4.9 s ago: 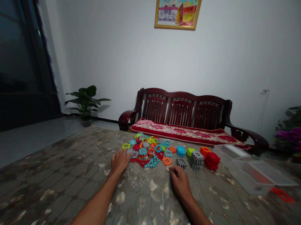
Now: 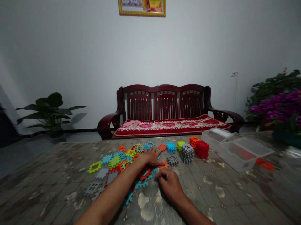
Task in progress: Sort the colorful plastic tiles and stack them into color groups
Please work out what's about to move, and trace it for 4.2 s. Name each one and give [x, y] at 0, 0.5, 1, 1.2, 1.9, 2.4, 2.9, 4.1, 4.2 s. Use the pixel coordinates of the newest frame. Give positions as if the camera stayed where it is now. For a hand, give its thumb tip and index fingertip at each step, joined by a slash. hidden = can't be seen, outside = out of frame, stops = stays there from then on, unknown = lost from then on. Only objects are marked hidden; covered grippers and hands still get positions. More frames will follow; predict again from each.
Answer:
orange square frame tile: hidden hidden hidden hidden hidden [120, 181] [121, 170] [150, 167] [150, 167]
gray square grid tile: [93, 188] [93, 188] [93, 188] [93, 188] [100, 196] stops
lime square frame tile: [95, 167] [95, 167] [95, 167] [95, 167] [100, 162] [99, 160] stops
left hand: [165, 165]/[162, 150] [157, 164]/[155, 154] [145, 183]/[149, 173] [139, 170]/[145, 162] [97, 166]/[97, 161] [102, 167]/[104, 159] [102, 167]/[106, 158] stops
right hand: [162, 179]/[154, 178] [161, 178]/[155, 179] [161, 179]/[156, 179] [161, 179]/[156, 179] [161, 178]/[157, 179] [147, 168]/[142, 164] [127, 170]/[122, 161] [156, 173]/[151, 161] [156, 173]/[151, 161]

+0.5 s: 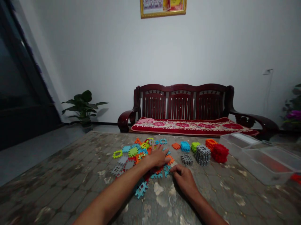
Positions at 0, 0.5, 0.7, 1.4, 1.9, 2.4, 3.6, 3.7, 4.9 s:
orange square frame tile: hidden hidden hidden hidden [138, 169] [139, 159] [165, 162] [165, 161] [211, 137]
gray square grid tile: [117, 169] [117, 169] [117, 169] [122, 178] stops
lime square frame tile: [118, 154] [118, 154] [118, 154] [121, 151] stops
left hand: [171, 160]/[169, 150] [159, 174]/[164, 166] [154, 162]/[160, 156] [119, 153]/[119, 149] [123, 154]/[124, 149] [123, 154]/[126, 148] [124, 155]/[127, 149] [124, 155]/[127, 149] [123, 154]/[126, 151]
right hand: [175, 173]/[169, 173] [174, 173]/[170, 173] [175, 174]/[170, 173] [175, 173]/[170, 174] [162, 162]/[157, 157] [144, 161]/[140, 152] [170, 168]/[165, 157] [170, 168]/[165, 156] [210, 138]/[216, 137]

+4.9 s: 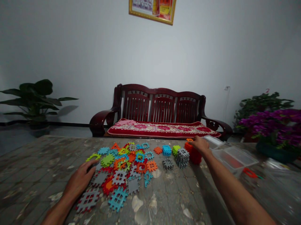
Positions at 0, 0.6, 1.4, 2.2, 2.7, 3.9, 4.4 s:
small orange tile: hidden hidden [109, 185] [109, 185] [106, 185] [137, 162] [140, 166]
light gray grid tile: [119, 177] [119, 177] [119, 177] [120, 175] hidden [126, 178] [126, 178]
right hand: [189, 141]/[193, 140] [190, 141]/[191, 140] [154, 170]/[152, 166] [123, 176]/[121, 177] [110, 191]/[113, 182] [138, 164]/[139, 153] [142, 171]/[145, 159]

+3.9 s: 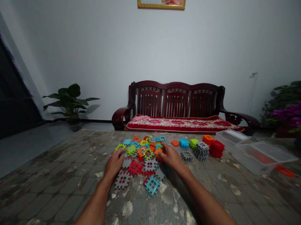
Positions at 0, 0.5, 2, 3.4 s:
small orange tile: [159, 152] [161, 156] [209, 136] [207, 136]
right hand: [158, 154]/[158, 145] [163, 160]/[164, 150] [209, 137]/[212, 134] [146, 149]/[142, 149]

